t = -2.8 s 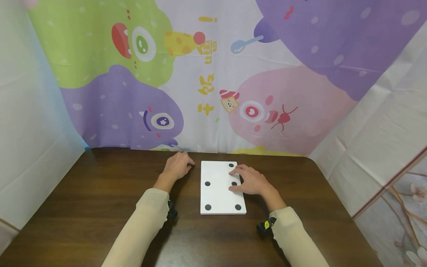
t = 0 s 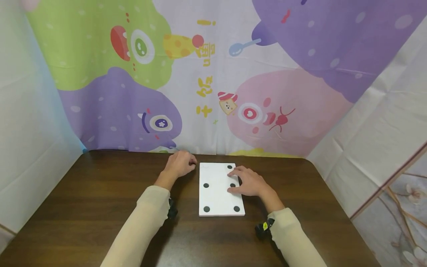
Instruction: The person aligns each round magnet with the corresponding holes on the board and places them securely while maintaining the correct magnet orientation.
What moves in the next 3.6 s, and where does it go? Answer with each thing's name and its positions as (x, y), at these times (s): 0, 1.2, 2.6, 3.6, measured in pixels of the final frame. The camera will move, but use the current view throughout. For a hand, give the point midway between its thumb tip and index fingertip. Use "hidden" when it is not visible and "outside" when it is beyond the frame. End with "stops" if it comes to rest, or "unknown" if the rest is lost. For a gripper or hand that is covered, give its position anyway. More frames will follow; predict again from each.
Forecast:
round black magnet: (192, 164) (201, 163) (204, 165) (204, 166)
left hand: (195, 163) (202, 163) (205, 165) (205, 166)

